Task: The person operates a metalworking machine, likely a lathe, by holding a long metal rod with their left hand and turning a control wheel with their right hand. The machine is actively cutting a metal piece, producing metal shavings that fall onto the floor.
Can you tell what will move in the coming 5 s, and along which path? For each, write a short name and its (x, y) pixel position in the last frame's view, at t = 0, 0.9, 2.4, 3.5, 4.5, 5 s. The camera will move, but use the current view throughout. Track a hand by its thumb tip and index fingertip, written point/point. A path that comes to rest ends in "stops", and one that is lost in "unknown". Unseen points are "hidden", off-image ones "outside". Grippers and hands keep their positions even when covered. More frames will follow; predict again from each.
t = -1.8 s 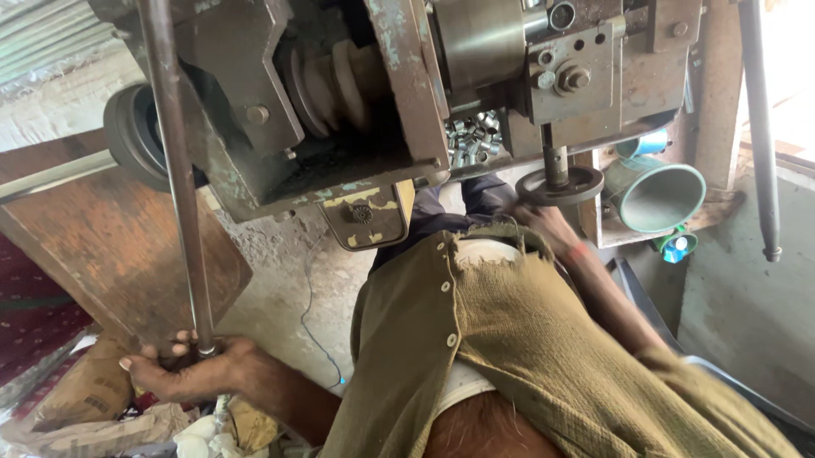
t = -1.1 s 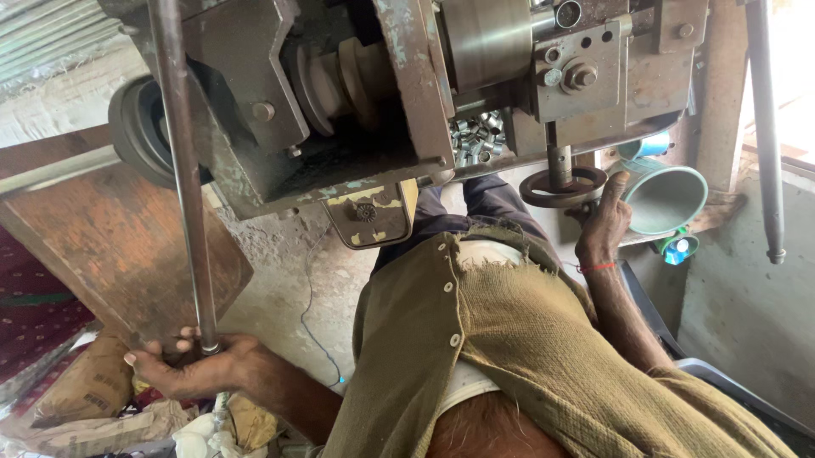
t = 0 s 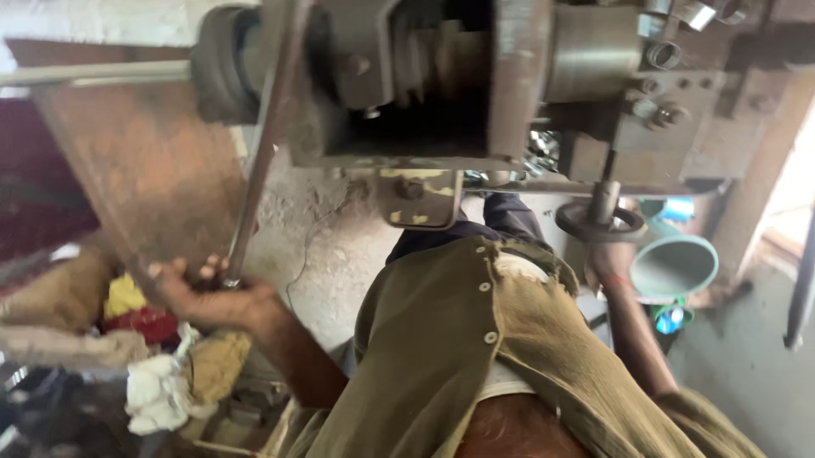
round metal handwheel: (600, 223) (655, 287) (545, 180) stops
long steel lever rod: (264, 140) (404, 99) (149, 176) (160, 169) stops
left hand: (157, 275)/(178, 269) (242, 167)/(269, 172) (102, 375)/(129, 361) (104, 363)/(126, 352) (109, 365)/(130, 354) (111, 362)/(133, 353)
right hand: (587, 220)/(589, 221) (660, 311)/(657, 296) (599, 175)/(568, 207) (538, 204)/(535, 196) (622, 175)/(575, 201) (566, 186)/(552, 206)

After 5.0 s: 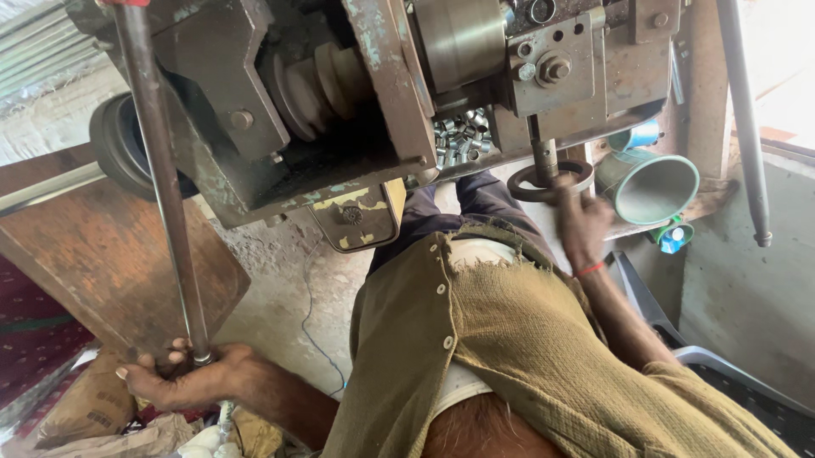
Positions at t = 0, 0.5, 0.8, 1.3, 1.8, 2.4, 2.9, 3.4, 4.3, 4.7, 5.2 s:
right hand: (567, 184)/(554, 204) (548, 208)/(536, 217) (548, 190)/(550, 179) (528, 187)/(534, 183) (617, 170)/(572, 190) (571, 186)/(554, 206) (547, 211)/(537, 213) (504, 198)/(509, 201) (616, 173)/(573, 194) (626, 169)/(582, 194) (590, 173)/(565, 192)

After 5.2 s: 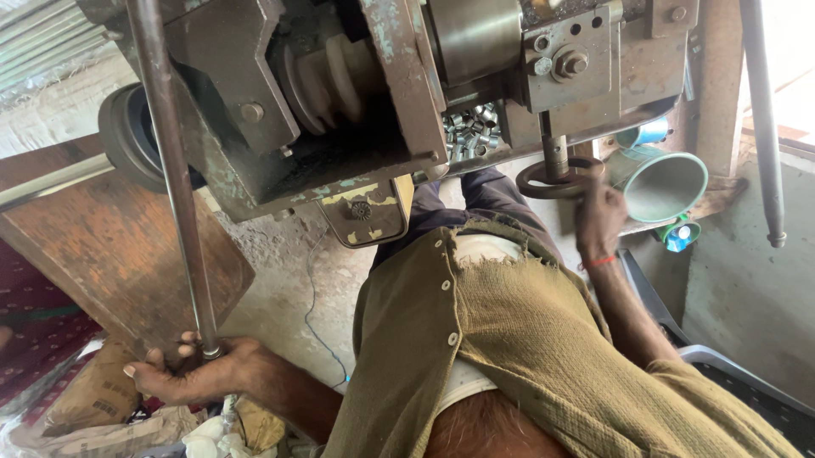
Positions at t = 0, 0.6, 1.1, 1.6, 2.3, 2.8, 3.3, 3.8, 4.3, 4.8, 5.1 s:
right hand: (599, 171)/(572, 190) (529, 211)/(520, 207) (542, 211)/(538, 204) (588, 181)/(562, 199) (633, 163)/(588, 188) (519, 186)/(520, 188) (543, 189)/(546, 185) (576, 186)/(568, 179) (626, 170)/(580, 178) (638, 167)/(597, 197) (592, 181)/(568, 208)

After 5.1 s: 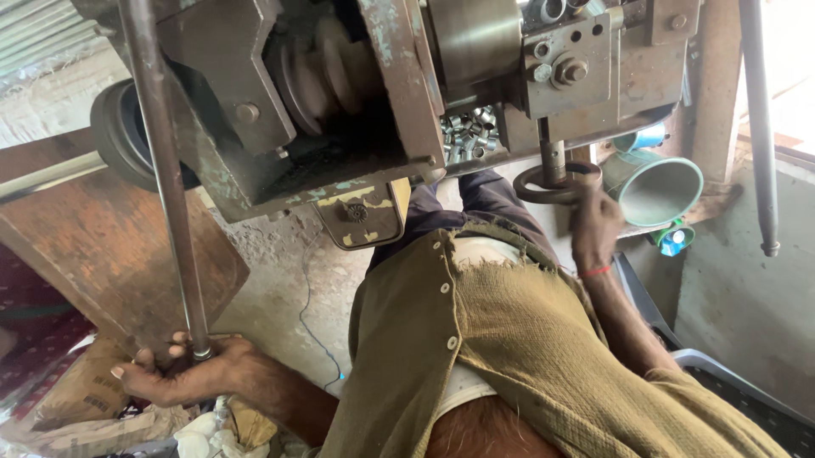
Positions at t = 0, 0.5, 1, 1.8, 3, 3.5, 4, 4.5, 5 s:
long steel lever rod: (169, 176) (166, 177) (169, 177) (173, 182) (155, 167) (160, 171) stops
left hand: (118, 373)/(141, 358) (114, 376)/(138, 359) (109, 380)/(134, 363) (117, 373)/(139, 360) (107, 377)/(136, 357) stops
right hand: (589, 182)/(564, 208) (559, 214)/(547, 220) (514, 204)/(516, 191) (627, 169)/(579, 179) (566, 202)/(552, 206) (509, 200)/(513, 198) (536, 201)/(528, 209) (623, 168)/(576, 182) (581, 179)/(559, 204)

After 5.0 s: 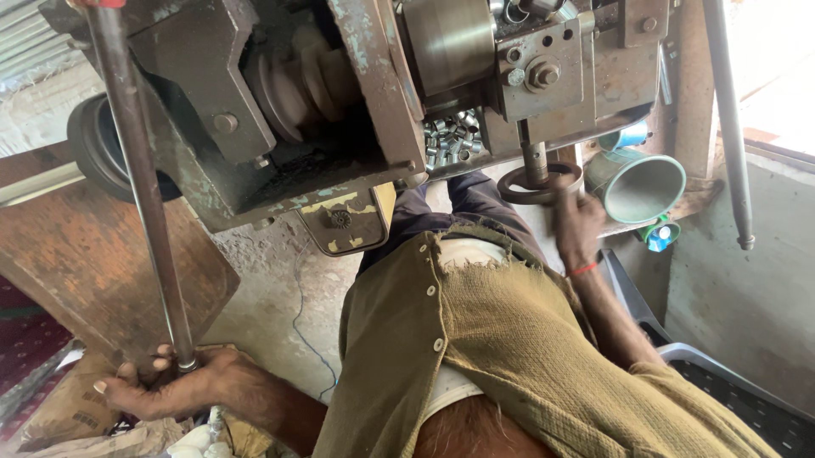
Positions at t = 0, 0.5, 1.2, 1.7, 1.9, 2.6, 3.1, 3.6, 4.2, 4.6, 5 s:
right hand: (568, 181)/(548, 205) (553, 213)/(541, 214) (501, 200)/(504, 198) (567, 193)/(556, 180) (510, 199)/(512, 190) (612, 170)/(575, 203) (549, 188)/(540, 212) (535, 216)/(529, 222) (551, 210)/(540, 206) (536, 201)/(536, 218) (611, 169)/(569, 193)

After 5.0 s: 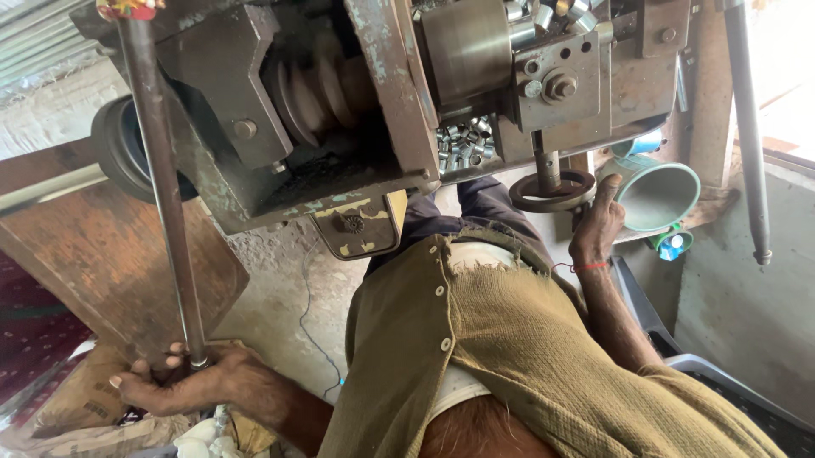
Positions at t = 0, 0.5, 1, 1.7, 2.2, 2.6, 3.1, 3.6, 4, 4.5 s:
left hand: (117, 383)/(135, 368) (114, 381)/(139, 367) (112, 382)/(134, 367) (116, 382)/(140, 367) (113, 385)/(139, 372) (118, 385)/(143, 367) (120, 385)/(141, 370) (115, 387)/(140, 369) (131, 384)/(160, 364) (111, 387)/(138, 371)
right hand: (622, 178)/(578, 200) (591, 188)/(568, 219) (566, 221)/(555, 225) (559, 220)/(554, 200) (595, 189)/(565, 203) (624, 177)/(582, 198) (612, 179)/(578, 211) (576, 210)/(562, 206) (552, 196)/(554, 182) (531, 194)/(531, 188)

